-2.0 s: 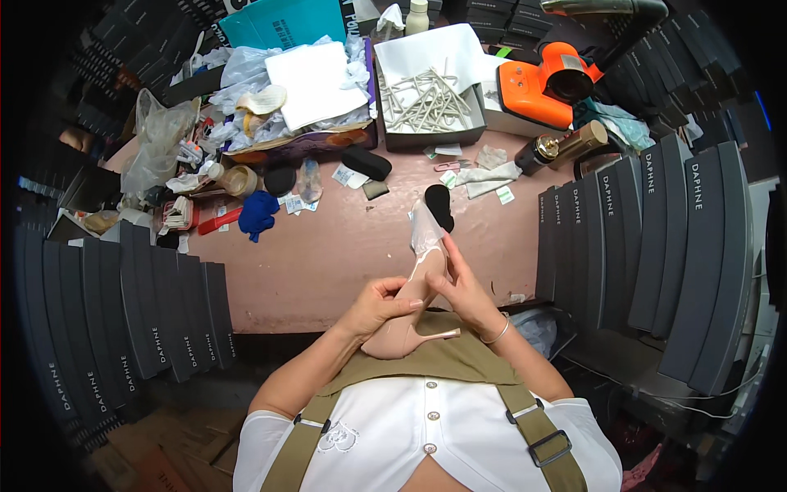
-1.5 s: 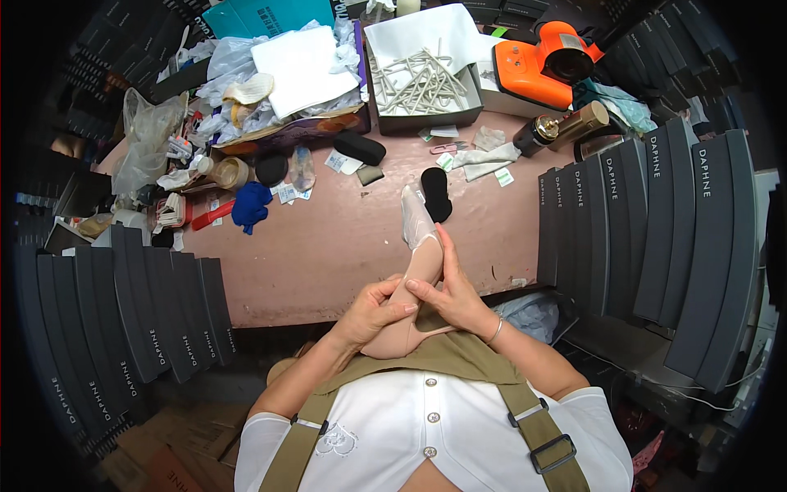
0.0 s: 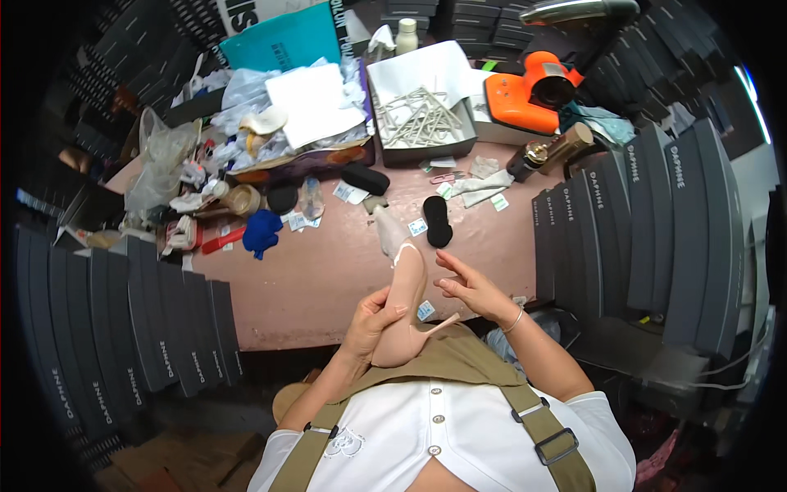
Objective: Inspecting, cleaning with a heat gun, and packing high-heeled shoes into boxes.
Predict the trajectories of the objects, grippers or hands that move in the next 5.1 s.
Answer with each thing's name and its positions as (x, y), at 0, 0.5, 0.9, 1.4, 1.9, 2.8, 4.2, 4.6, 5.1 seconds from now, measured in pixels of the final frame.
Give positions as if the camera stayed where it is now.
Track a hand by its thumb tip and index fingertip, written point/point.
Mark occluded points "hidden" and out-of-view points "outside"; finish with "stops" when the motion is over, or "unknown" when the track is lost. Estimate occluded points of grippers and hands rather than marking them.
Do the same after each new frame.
nude pink high-heeled shoe with wrapped toe: (405, 290) (311, 252) (322, 287) stops
white tissue: hidden hidden hidden (732, 406) (629, 439) (445, 413) hidden outside outside
left hand: (404, 307)/(411, 288) (320, 248)/(320, 236) (382, 278)/(365, 248) (484, 364)/(487, 349) (582, 462)/(636, 431) (436, 404)/(441, 387) outside outside outside
right hand: (440, 284)/(436, 256) (497, 361)/(504, 347) (665, 441)/(669, 435) (722, 405)/(724, 407) (615, 460)/(622, 459) (479, 411)/(479, 411) (454, 477)/(445, 456) (436, 473)/(426, 451) (409, 467)/(401, 447)

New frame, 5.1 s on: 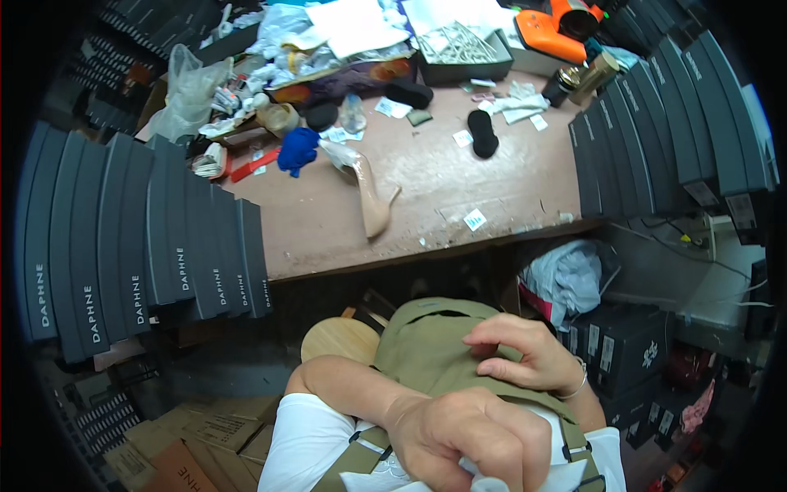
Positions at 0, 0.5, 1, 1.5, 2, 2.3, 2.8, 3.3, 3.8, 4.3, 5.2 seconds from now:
nude pink high-heeled shoe with wrapped toe: (368, 192) (368, 192) (368, 192) (368, 192) (368, 192) (368, 192) (368, 192) (368, 192) (354, 190) (411, 131) outside
white tissue: (487, 482) (517, 332) (569, 482) (549, 464) (344, 351) (231, 292) (346, 289) (410, 289) hidden hidden hidden
left hand: outside (497, 350)/(503, 332) outside (601, 491)/(604, 483) (321, 395)/(380, 428) (196, 336)/(222, 321) (346, 273)/(356, 274) (405, 291)/(402, 291) (361, 268)/(360, 269) (415, 180)/(417, 164) outside/(521, 9)
right hand: (481, 370)/(472, 342) (504, 347)/(497, 314) (666, 470)/(641, 479) (518, 321)/(504, 304) (410, 240)/(407, 229) (396, 247)/(395, 236) (427, 224)/(422, 215) (410, 222)/(398, 195) (387, 204)/(385, 200) (451, 173)/(441, 140) outside

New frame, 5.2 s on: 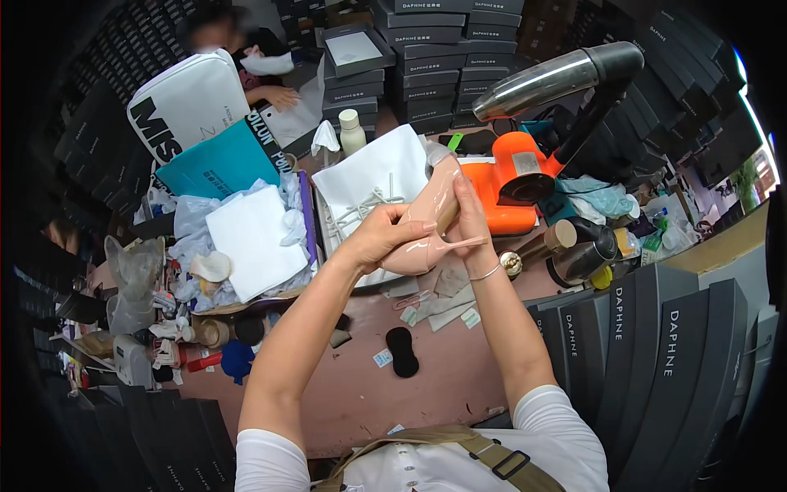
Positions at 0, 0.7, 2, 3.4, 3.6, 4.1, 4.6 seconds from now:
nude pink high-heeled shoe with wrapped toe: (428, 212) (445, 155) (453, 157) (448, 159) (450, 160) (450, 161) (386, 385)
left hand: (431, 224)/(432, 222) (458, 155)/(457, 156) (444, 135)/(453, 135) (433, 177)/(448, 179) (437, 178)/(451, 181) (438, 186)/(449, 185) (367, 385)/(385, 383)
right hand: (462, 177)/(447, 167) (468, 123)/(438, 126) (466, 114)/(429, 119) (477, 141)/(450, 140) (474, 145)/(451, 145) (479, 141)/(455, 137) (397, 339)/(392, 324)

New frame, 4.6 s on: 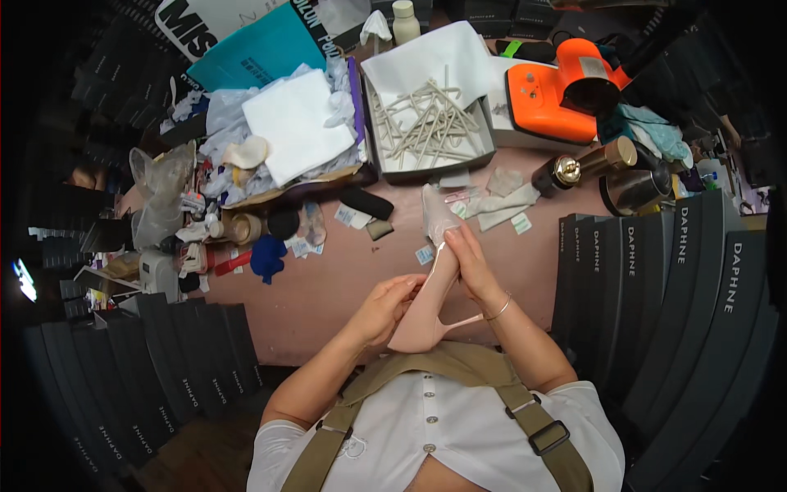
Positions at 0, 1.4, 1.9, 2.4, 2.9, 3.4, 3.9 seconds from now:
nude pink high-heeled shoe with wrapped toe: (434, 280) (414, 370) (409, 367) (405, 373) stops
left hand: (412, 279)/(431, 281) (421, 392)/(432, 362) (413, 389)/(420, 355) (412, 392)/(418, 356) (413, 395)/(416, 359) (410, 396)/(412, 362) (407, 395)/(409, 361)
right hand: (449, 231)/(443, 217) (413, 355)/(431, 308) (412, 338)/(418, 301) (404, 358)/(425, 312) (404, 365)/(415, 320) (398, 365)/(410, 321) (398, 348)/(403, 321)

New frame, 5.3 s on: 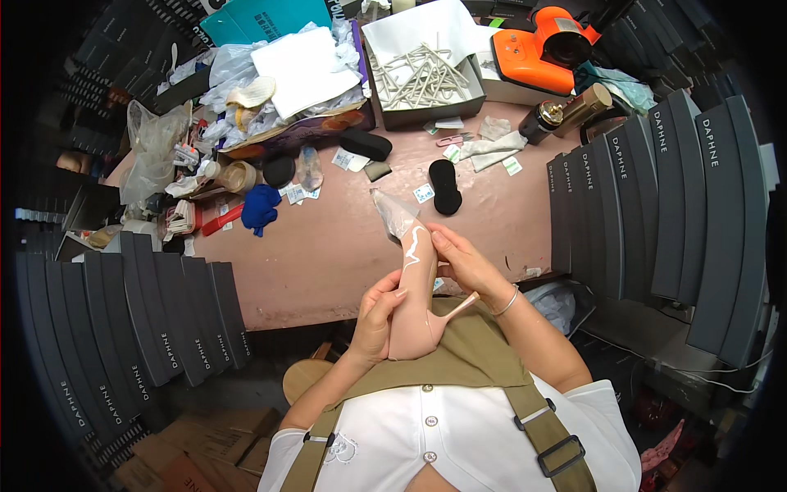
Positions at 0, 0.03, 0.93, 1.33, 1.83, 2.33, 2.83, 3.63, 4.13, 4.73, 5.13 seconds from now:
nude pink high-heeled shoe with wrapped toe: (416, 280) (415, 281) (412, 261) (419, 270) (411, 280) (411, 282) (405, 279) (403, 264) (405, 260) (399, 205) (369, 220)
left hand: (403, 291)/(416, 269) (404, 291)/(417, 269) (408, 285)/(415, 250) (426, 298)/(431, 269) (424, 301)/(424, 275) (421, 306)/(421, 275) (416, 303)/(415, 272) (412, 293)/(409, 256) (409, 288)/(402, 249) (406, 233)/(397, 198) (373, 248)/(372, 198)
right hand: (435, 233)/(419, 228) (436, 233)/(419, 229) (447, 227)/(437, 207) (424, 268)/(442, 219) (411, 262)/(415, 223) (406, 271)/(411, 225) (402, 265)/(401, 229) (422, 225)/(409, 208) (434, 227)/(414, 218) (503, 58)/(518, 53) (489, 62)/(506, 45)

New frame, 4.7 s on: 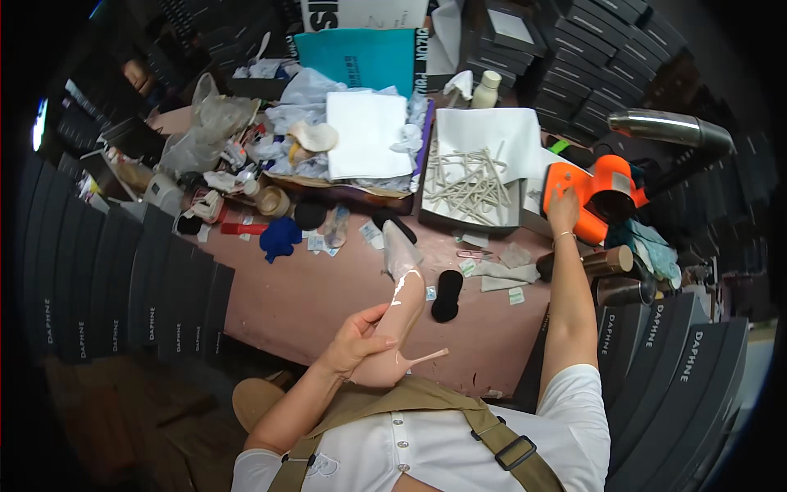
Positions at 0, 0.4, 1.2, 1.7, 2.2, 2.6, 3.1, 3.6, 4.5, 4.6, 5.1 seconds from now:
nude pink high-heeled shoe with wrapped toe: (398, 314) (368, 318) (390, 350) (391, 348) (379, 372) (374, 373) (365, 373) stops
left hand: (394, 342)/(400, 305) (361, 345)/(379, 298) (339, 327)/(352, 315) (344, 339)/(354, 322) (376, 387)/(388, 367) (372, 396)/(387, 367) (367, 388)/(377, 358) stops
right hand: (552, 190)/(568, 188) (537, 195)/(560, 181) (453, 334)/(456, 314) (450, 321)/(447, 299) (415, 339)/(439, 305) (375, 381)/(404, 339) (370, 348)/(389, 327) (371, 351)/(386, 328) (368, 350)/(387, 324) (370, 351)/(386, 325) (380, 348)/(382, 328)

